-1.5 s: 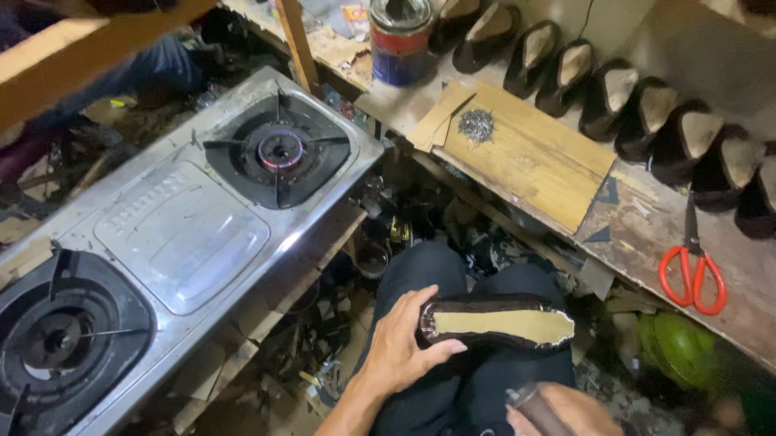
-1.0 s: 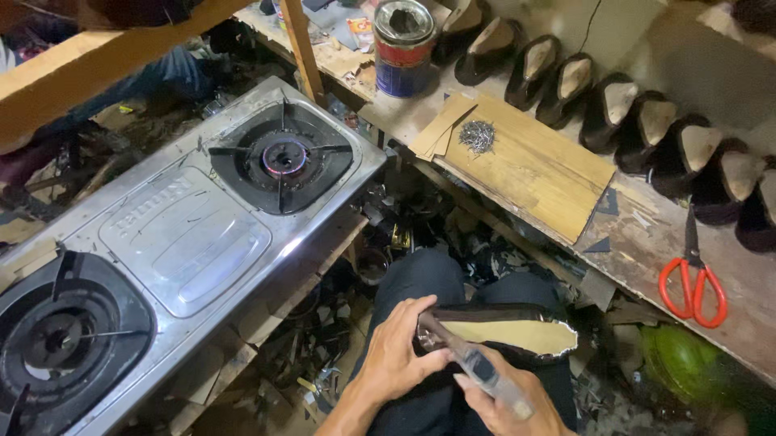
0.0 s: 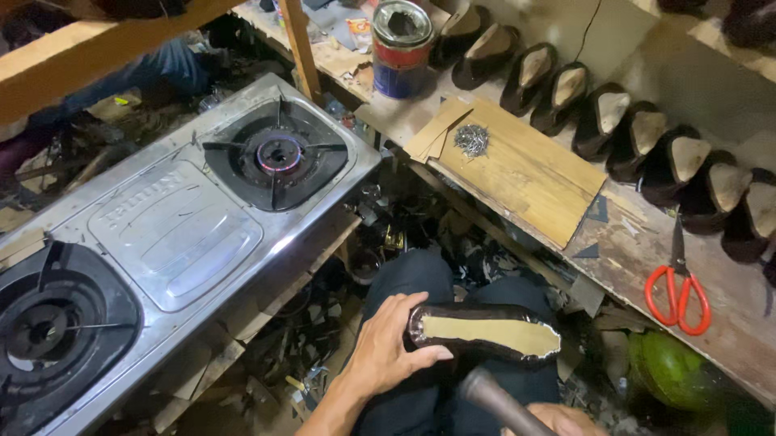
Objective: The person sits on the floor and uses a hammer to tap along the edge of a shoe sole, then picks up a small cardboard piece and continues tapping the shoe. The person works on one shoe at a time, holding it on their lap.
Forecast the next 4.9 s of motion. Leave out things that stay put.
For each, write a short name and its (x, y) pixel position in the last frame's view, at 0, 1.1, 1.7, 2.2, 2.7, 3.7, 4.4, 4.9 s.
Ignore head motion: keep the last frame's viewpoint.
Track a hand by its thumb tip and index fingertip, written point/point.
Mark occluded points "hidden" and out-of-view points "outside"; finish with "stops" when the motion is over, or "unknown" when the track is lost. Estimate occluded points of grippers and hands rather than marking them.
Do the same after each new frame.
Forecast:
hammer with white handle: (524, 418) (502, 414) (485, 376) (554, 427) (607, 414) outside (555, 383) (556, 383)
left hand: (445, 357)/(422, 295) (443, 356)/(421, 290) (440, 357)/(420, 295) (440, 357)/(419, 295) (467, 375)/(475, 288) (451, 356)/(469, 295) stops
right hand: (477, 404)/(480, 359) (465, 407)/(469, 363) (473, 399)/(474, 357) (505, 425)/(507, 377) (548, 435)/(550, 427) outside/(629, 430) (522, 401)/(529, 383) (525, 399)/(530, 382)

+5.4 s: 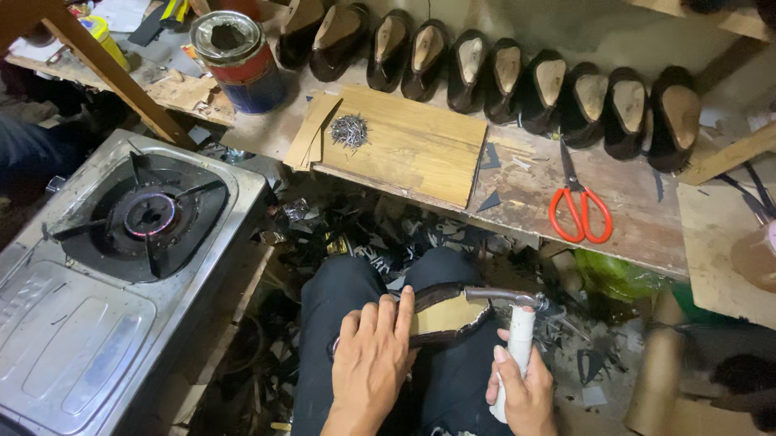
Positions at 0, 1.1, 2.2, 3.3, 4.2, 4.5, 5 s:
hammer with white handle: (523, 325) (529, 323) (533, 321) (534, 320) (527, 319) (526, 326) (485, 348)
right hand: (500, 352)/(501, 334) (508, 351)/(506, 333) (513, 349)/(508, 332) (514, 348)/(509, 331) (509, 351)/(507, 333) (511, 366)/(519, 344) (487, 375)/(491, 343)

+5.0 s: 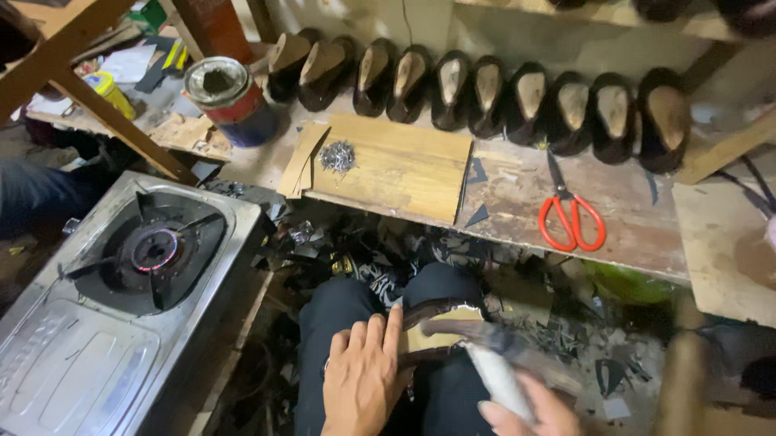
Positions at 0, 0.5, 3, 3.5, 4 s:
hammer with white handle: (491, 362) (494, 351) hidden hidden (522, 326)
tan cardboard strip: (303, 159) (303, 159) (308, 150) (222, 232) (149, 249)
left hand: (401, 369)/(395, 301) (405, 382)/(397, 305) (296, 187)/(286, 188) (224, 277)/(221, 275) (163, 273)/(164, 272)
right hand: (493, 391)/(498, 357) (479, 380)/(490, 355) unknown

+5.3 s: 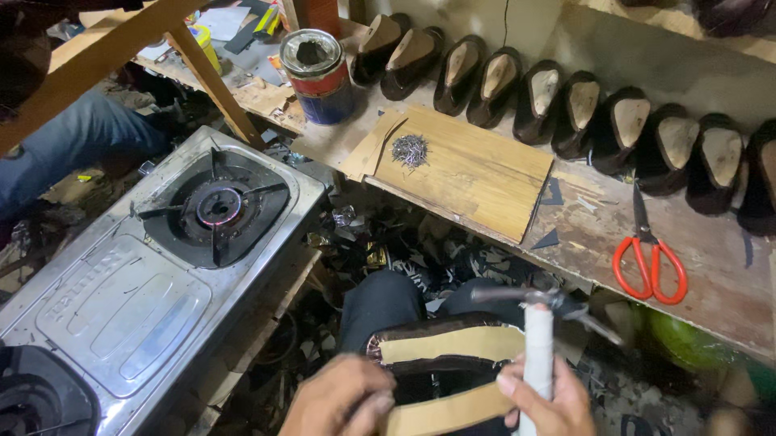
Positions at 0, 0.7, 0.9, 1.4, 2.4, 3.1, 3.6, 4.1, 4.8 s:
hammer with white handle: (538, 325) (532, 292) (530, 293) (521, 418) (582, 400) (478, 405) (484, 402) (489, 400) (497, 401)
tan cardboard strip: (446, 411) (445, 346) (446, 348) (445, 346) (446, 349) (425, 351) (423, 352) (427, 354) (429, 356)
left hand: (379, 399)/(384, 389) (395, 350)/(391, 327) (399, 349)/(394, 330) (399, 346)/(394, 328) (390, 353)/(382, 333) (382, 352)/(373, 330) (385, 354)/(375, 332) (388, 357)/(378, 332) (392, 361)/(381, 333)
right hand: (505, 381)/(518, 361) (501, 331)/(516, 319) (501, 331)/(514, 317) (487, 412)/(498, 379) (544, 421)/(566, 389) (475, 426)/(490, 394) (470, 427)/(484, 396) (474, 425)/(487, 393) (478, 425)/(496, 395)

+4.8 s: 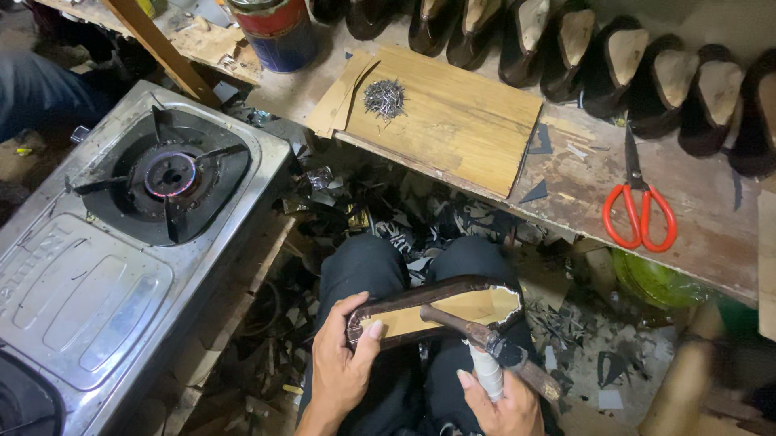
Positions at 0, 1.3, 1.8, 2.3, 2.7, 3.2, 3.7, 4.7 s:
hammer with white handle: (484, 355) (475, 343) (498, 337) (508, 324) (511, 323) (515, 323) (519, 323) (522, 324)
tan cardboard strip: (415, 319) (413, 312) (425, 311) stops
right hand: (466, 378)/(482, 349) (475, 369)/(487, 347) (480, 363)/(497, 339) (491, 354)/(496, 330) (492, 349)/(498, 329) (497, 355)/(502, 329) stops

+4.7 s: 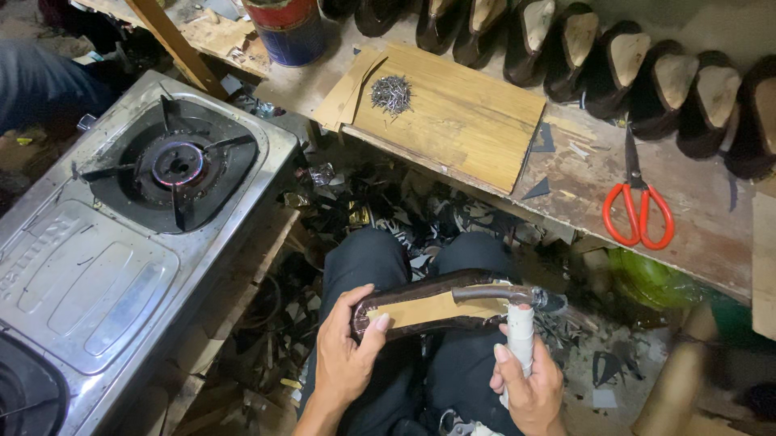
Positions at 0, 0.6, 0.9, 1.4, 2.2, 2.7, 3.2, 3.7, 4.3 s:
hammer with white handle: (520, 321) (522, 320) (524, 318) (531, 316) (642, 399) (604, 399) (511, 335) (522, 331) (556, 251)
tan cardboard strip: (432, 306) (433, 306) (433, 305) (436, 304) (436, 306) (431, 303) (431, 303) (426, 302) (451, 299)
left hand: (384, 319)/(370, 290) (385, 320)/(371, 290) (385, 320)/(371, 290) (392, 319)/(376, 288) (387, 319)/(373, 291) (378, 316)/(365, 291) (397, 340)/(366, 283) (390, 336)/(360, 280) (426, 352)/(443, 279)
right hand: (501, 349)/(503, 328) (502, 348)/(503, 326) (504, 348)/(505, 328) (511, 343)/(511, 323) (550, 385)/(559, 359) (520, 386)/(528, 366) (491, 362)/(504, 350) (512, 361)/(529, 331) (548, 287)/(575, 255)

